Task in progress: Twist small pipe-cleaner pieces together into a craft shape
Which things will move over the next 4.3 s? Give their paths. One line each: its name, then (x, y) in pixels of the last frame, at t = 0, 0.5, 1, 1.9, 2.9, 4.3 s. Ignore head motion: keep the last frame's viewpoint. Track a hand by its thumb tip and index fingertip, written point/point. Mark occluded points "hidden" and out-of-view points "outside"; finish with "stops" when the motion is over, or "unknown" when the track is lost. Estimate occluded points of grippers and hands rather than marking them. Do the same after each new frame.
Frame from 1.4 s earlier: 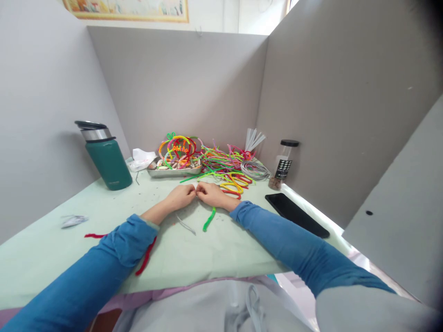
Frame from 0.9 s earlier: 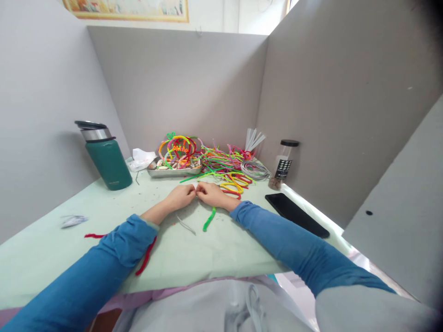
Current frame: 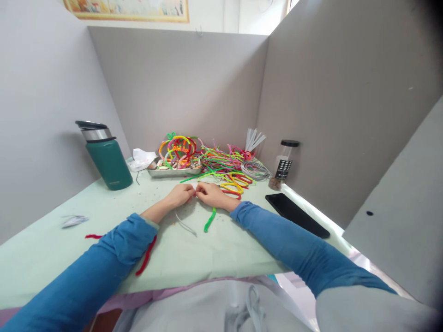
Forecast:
left hand: (195, 191)/(193, 198) (197, 188)/(194, 196) (197, 187)/(193, 194) (196, 187)/(193, 190) (195, 189)/(198, 190) (196, 190)/(199, 190)

